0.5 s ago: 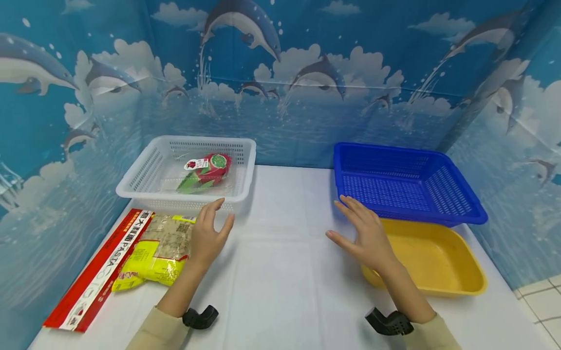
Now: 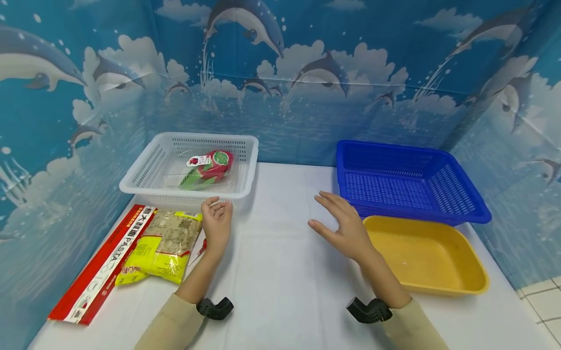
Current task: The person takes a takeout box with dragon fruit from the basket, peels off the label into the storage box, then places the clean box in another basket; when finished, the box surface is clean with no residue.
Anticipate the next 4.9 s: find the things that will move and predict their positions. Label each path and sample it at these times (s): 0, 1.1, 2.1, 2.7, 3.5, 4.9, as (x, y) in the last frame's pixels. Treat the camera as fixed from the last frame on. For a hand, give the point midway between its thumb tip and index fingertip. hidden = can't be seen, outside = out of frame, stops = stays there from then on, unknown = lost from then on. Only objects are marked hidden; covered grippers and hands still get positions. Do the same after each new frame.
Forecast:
right hand: (321, 210) (273, 183) (234, 153) (236, 158) (232, 165) (231, 159)

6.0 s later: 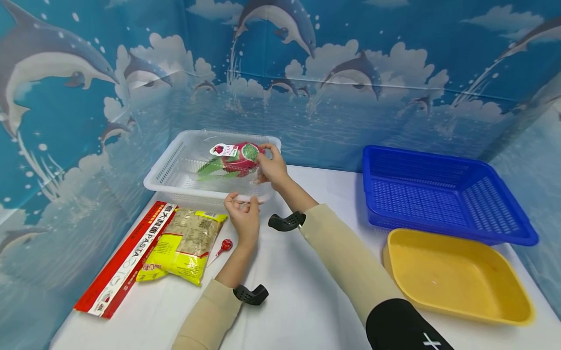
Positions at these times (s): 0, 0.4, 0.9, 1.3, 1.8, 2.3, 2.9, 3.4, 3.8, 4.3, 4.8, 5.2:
clear plastic takeout box with dragon fruit: (224, 161) (233, 157) (247, 154) (260, 155) (282, 159) (303, 166) (320, 179) (319, 199) (317, 214) (315, 225) (314, 230) (313, 232)
white and red fruit label: (224, 150) (232, 144) (249, 143) (263, 144) (284, 148) (306, 156) (323, 171) (322, 191) (319, 207) (316, 218) (314, 223) (315, 225)
left hand: (255, 195) (256, 195) (257, 195) (256, 195) (257, 196) (257, 196) (257, 196) (257, 196) (256, 195) (256, 195) (257, 196) (267, 210)
right hand: (267, 152) (277, 147) (295, 148) (311, 151) (335, 155) (358, 162) (376, 176) (375, 195) (372, 210) (369, 221) (366, 226) (366, 229)

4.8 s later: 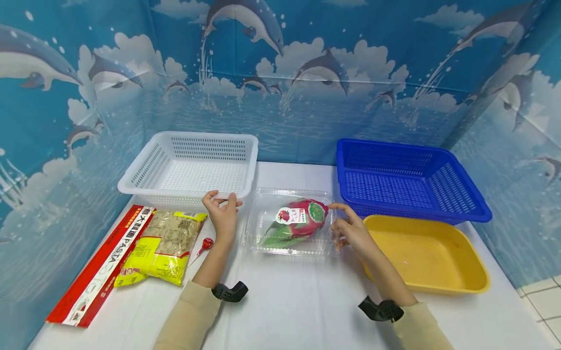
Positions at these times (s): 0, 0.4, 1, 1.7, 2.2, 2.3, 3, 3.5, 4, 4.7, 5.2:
white and red fruit label: (291, 216) (291, 217) (291, 219) (291, 219) (290, 219) (290, 219) (289, 219) (290, 219) (296, 215) (317, 218) (338, 221)
left hand: (235, 193) (244, 206) (257, 210) stops
right hand: (340, 215) (340, 219) (338, 220) (325, 216) (315, 214) (314, 215) (310, 214) (309, 207) (317, 205) (340, 207) (364, 211)

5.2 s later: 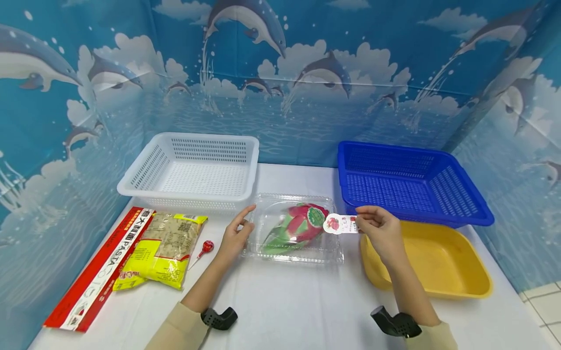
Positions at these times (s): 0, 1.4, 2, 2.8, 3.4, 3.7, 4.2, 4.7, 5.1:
clear plastic takeout box with dragon fruit: (292, 228) (292, 228) (292, 228) (295, 228) (293, 230) (294, 231) (298, 227) (314, 215) (330, 202)
white and red fruit label: (340, 225) (394, 244) (390, 256) (383, 259) stops
left hand: (262, 215) (262, 215) (262, 215) (266, 218) (264, 224) (265, 226) (264, 220) (276, 202) (291, 187)
right hand: (365, 215) (418, 234) (412, 247) (407, 247) (421, 232) (428, 222) (424, 215) stops

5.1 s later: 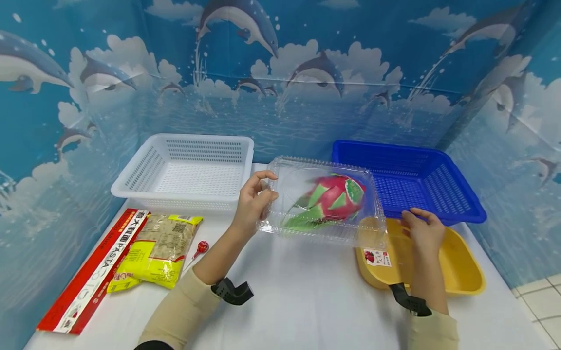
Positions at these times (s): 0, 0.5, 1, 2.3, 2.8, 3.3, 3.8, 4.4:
clear plastic takeout box with dragon fruit: (323, 201) (351, 176) (364, 164) (387, 171) (388, 177) (387, 182) (393, 182) (397, 183)
left hand: (284, 187) (310, 160) (327, 151) (366, 154) (376, 156) (376, 162) (381, 164) (375, 165)

